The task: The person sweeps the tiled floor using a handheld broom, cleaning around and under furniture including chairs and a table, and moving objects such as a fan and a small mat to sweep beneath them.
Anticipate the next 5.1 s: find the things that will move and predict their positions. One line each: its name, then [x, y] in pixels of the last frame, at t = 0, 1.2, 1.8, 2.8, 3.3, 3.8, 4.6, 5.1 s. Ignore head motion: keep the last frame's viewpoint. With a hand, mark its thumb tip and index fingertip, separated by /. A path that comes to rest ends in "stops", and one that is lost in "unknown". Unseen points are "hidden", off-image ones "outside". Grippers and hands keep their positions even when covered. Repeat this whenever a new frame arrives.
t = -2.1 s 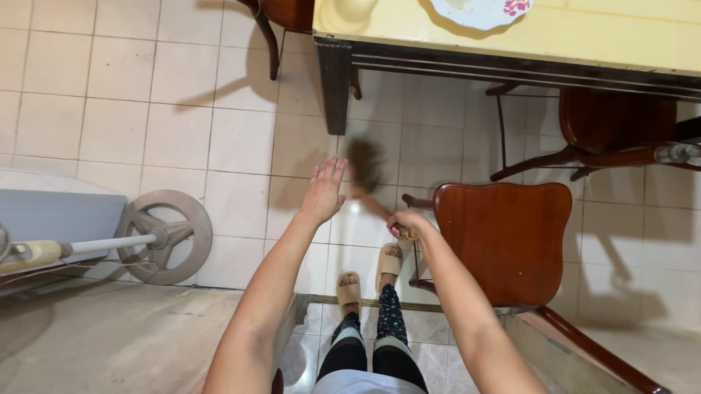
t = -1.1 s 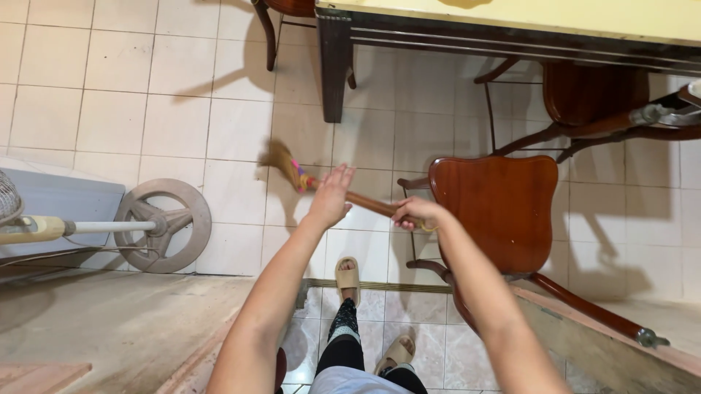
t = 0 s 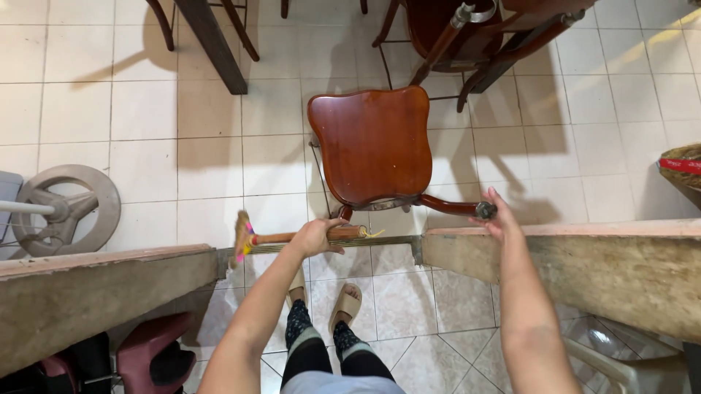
short broom with wooden handle: [294, 236] [260, 160] [244, 53] [220, 4] outside outside [246, 29] [202, 48]
red-brown wooden chair without backrest: [372, 150] [334, 82] [345, 62] [322, 24] [314, 1] [317, 11] [322, 10] [298, 7]
left hand: [341, 255]/[345, 222] [290, 165]/[287, 155] [286, 58]/[281, 44] outside outside outside [266, 10]/outside [230, 43]/[225, 24]
right hand: [491, 184]/[481, 191] [441, 96]/[434, 100] [448, 73]/[441, 79] outside outside outside/[392, 6] outside [206, 21]/[211, 35]

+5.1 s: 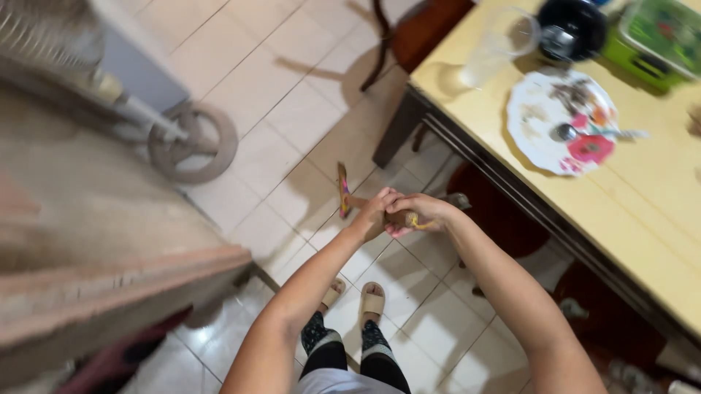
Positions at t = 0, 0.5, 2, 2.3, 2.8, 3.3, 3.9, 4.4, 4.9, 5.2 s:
short broom with wooden handle: [369, 208] [305, 247] [256, 210] [257, 182] [305, 194] [337, 130] [311, 133] [217, 165] [209, 62] [143, 23]
left hand: [395, 213]/[405, 199] [292, 258]/[274, 231] [235, 211]/[202, 191] [238, 209]/[208, 190] [253, 185]/[227, 160] [274, 178]/[257, 148] [228, 177]/[209, 150] [186, 136]/[157, 114] [104, 114]/[73, 111] outside
right hand: [390, 207]/[385, 211] [348, 248]/[332, 243] [297, 219]/[290, 211] [287, 191]/[290, 191] [353, 181]/[345, 179] [372, 176]/[371, 162] [326, 173]/[330, 171] [265, 159]/[262, 159] [213, 61]/[213, 66] outside/[158, 15]

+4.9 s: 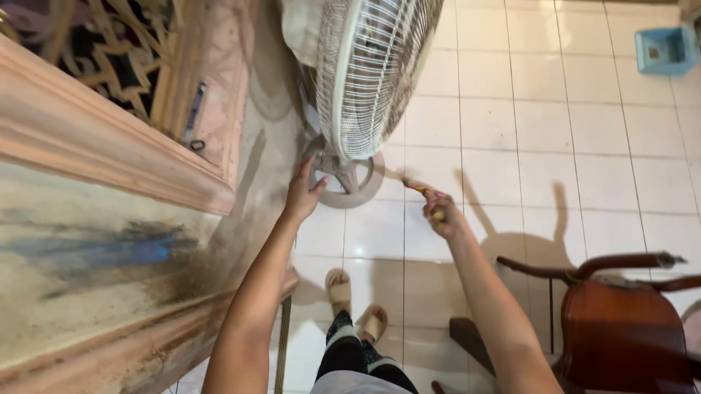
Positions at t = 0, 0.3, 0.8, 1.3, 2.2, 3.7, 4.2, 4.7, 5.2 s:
short broom with wooden handle: [425, 194] [416, 145] [420, 114] [430, 140] [428, 262] [498, 164] [414, 131] [405, 139] [421, 146]
white pedestal fan: [350, 109] [350, 109] [358, 70] [364, 109] [346, 247] [338, 261] stops
left hand: [326, 180]/[311, 157] [292, 90]/[291, 91] [282, 28]/[305, 34] [283, 83]/[300, 86] [255, 252]/[267, 230] [509, 133]/[493, 102] [472, 85]/[455, 65] [409, 96]/[395, 83] [414, 100]/[402, 87]
right hand: [429, 199]/[424, 198] [441, 137]/[431, 149] [423, 102]/[402, 98] [435, 124]/[411, 120] [423, 250]/[401, 252] [521, 169]/[517, 173] [450, 139]/[448, 144] [402, 146]/[398, 149] [429, 169]/[432, 173]

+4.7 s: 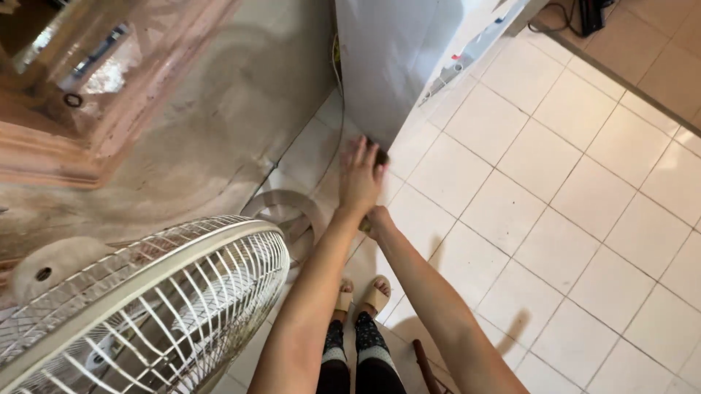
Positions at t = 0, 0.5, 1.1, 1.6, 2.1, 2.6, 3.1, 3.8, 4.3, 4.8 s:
short broom with wooden handle: [371, 197] [387, 212] [410, 241] [423, 231] [535, 257] [573, 265] [541, 289] outside outside [427, 347]
left hand: [380, 167]/[375, 144] [380, 178]/[377, 155] [406, 197]/[409, 173] [462, 210]/[471, 188] [571, 211]/[589, 190] [621, 230]/[642, 216] [689, 243]/outside outside outside outside
right hand: [362, 203]/[357, 203] [378, 241]/[378, 246] [418, 276]/[418, 281] [432, 260]/[431, 262] [515, 301]/[516, 296] [554, 293]/[553, 295] [554, 346]/[546, 341] outside outside [431, 315]/[421, 313]

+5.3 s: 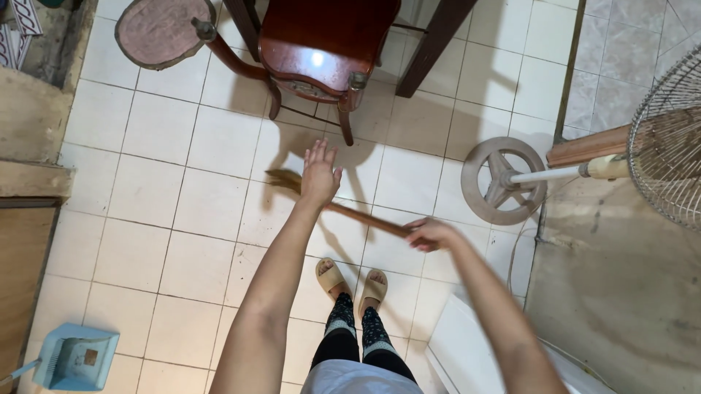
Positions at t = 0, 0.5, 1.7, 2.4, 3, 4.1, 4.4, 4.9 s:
short broom with wooden handle: [350, 213] [416, 177] [428, 120] [471, 219] [493, 249] [262, 230] [262, 151] [370, 40]
red-brown wooden chair without backrest: [323, 42] [323, 42] [329, 38] [370, 108] [408, 140] [404, 136] stops
left hand: [340, 169]/[335, 147] [335, 169]/[329, 147] [359, 110]/[351, 101] [453, 184]/[445, 172] [534, 240]/[523, 220] [330, 232]/[325, 211] [316, 165]/[314, 141] [285, 82]/[267, 49]
right hand: [408, 242]/[403, 229] [422, 214]/[424, 209] [476, 121]/[464, 115] [487, 204]/[484, 208] [525, 229]/[517, 235] [342, 237]/[334, 228] [337, 164]/[324, 156] [386, 64]/[388, 65]

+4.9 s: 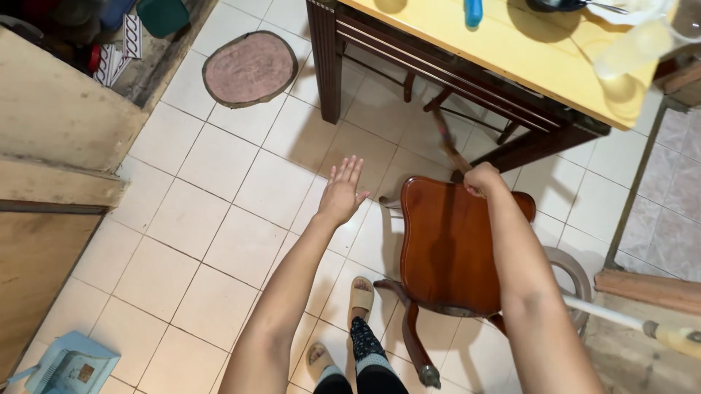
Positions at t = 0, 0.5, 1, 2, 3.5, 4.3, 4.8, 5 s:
short broom with wooden handle: [456, 156] [363, 187] [382, 177] [348, 303] [351, 340] [371, 348] [383, 374] [391, 369]
left hand: [369, 193]/[359, 158] [339, 194]/[327, 163] [307, 221]/[297, 187] [306, 290]/[304, 252] [333, 372]/[339, 333] [418, 388]/[434, 355] [426, 377]/[421, 347] [426, 366]/[421, 345]
right hand: [467, 184]/[468, 184] [402, 216]/[395, 209] [405, 215]/[404, 206] [367, 334]/[367, 320] [370, 372]/[373, 372] [582, 374]/[625, 388] [562, 382]/[581, 353] [561, 377]/[572, 359]

